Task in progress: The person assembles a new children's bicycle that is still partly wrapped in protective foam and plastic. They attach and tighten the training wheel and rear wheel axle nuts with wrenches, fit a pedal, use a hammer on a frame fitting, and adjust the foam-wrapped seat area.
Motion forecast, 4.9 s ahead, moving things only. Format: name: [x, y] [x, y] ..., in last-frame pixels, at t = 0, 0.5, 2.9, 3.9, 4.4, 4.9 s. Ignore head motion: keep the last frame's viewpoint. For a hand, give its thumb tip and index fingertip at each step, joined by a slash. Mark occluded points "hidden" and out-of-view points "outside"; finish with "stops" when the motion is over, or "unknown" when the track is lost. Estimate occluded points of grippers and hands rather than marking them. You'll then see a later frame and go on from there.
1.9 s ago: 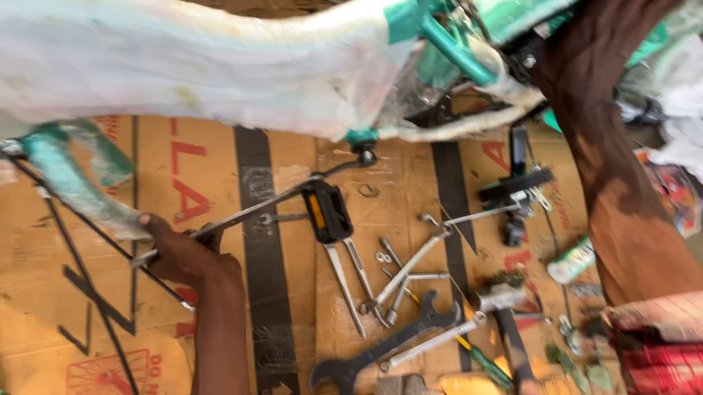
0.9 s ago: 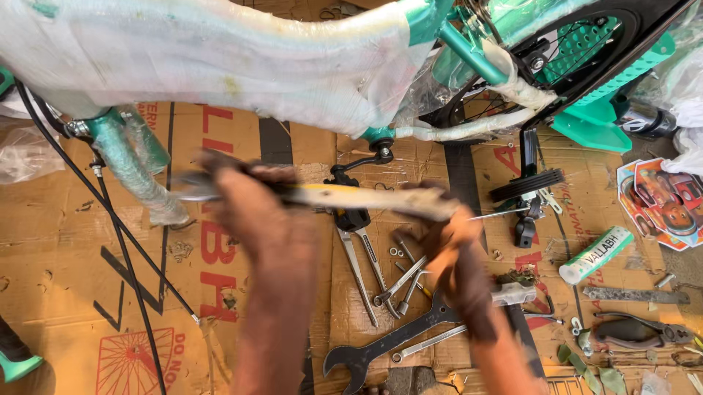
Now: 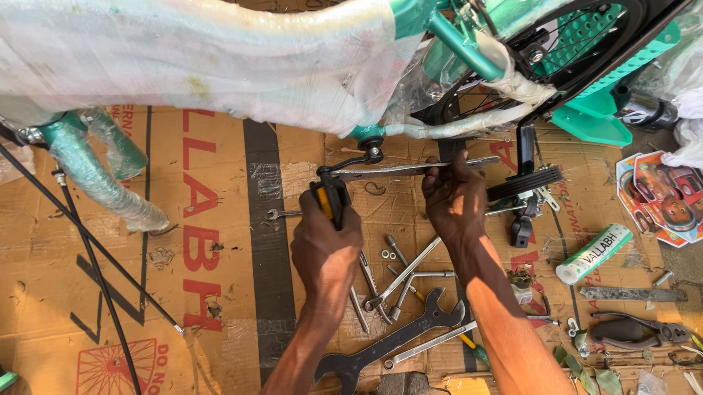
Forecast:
flat steel pedal wrench: [415, 168] [428, 161] [408, 170] [439, 266] stops
foam-wrapped teal children's bicycle: [343, 75] [343, 75] [343, 75] [343, 73] [344, 70] [340, 92]
left hand: [349, 211]/[326, 207] [401, 187]/[370, 161] [487, 162]/[479, 164] outside outside unknown
right hand: [466, 151]/[452, 167] [445, 155]/[436, 162] unknown

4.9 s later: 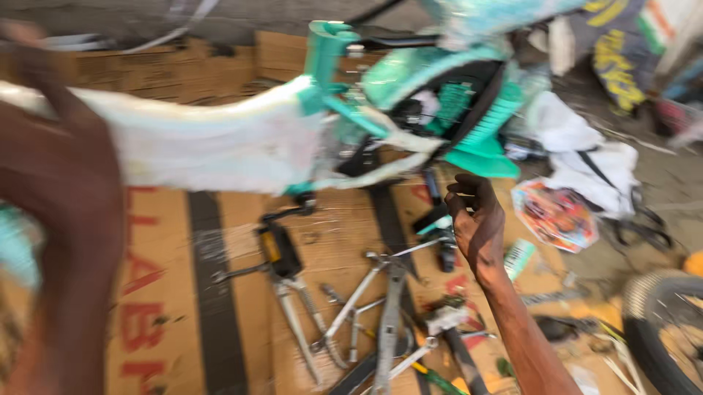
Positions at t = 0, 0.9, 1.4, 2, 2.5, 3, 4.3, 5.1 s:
foam-wrapped teal children's bicycle: [277, 158] [267, 202] [265, 187] [269, 174] [280, 174] [268, 153] [273, 148] [273, 148]
bubble-wrapped saddle with backrest: hidden [541, 126] [541, 116] [537, 115] [701, 129] outside outside [367, 6]
right hand: [457, 199]/[460, 181] [500, 137]/[492, 152] [531, 155]/[525, 168] [525, 140]/[537, 154] [696, 174]/[700, 189] [700, 171]/outside [343, 14]/[339, 9] [453, 24]/[443, 42]

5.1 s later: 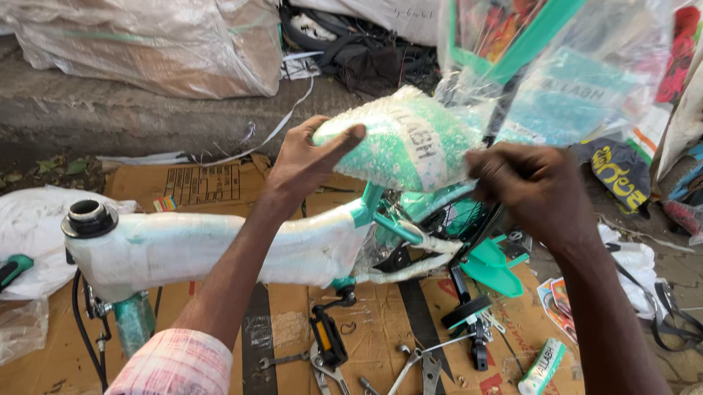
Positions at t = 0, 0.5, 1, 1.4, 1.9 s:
bubble-wrapped saddle with backrest: [401, 143] [394, 140] [387, 138] [383, 136] [375, 122]
silver ring spanner: [401, 376] [401, 376] outside [393, 312] hidden
left hand: [358, 136]/[344, 141] [399, 174]/[391, 167] [388, 162]/[377, 166] [384, 192]/[382, 177] [385, 167]/[377, 151]
right hand: [468, 162]/[462, 171] [411, 323]/[415, 328] outside [372, 337]/[372, 319] [310, 348]/[304, 333]

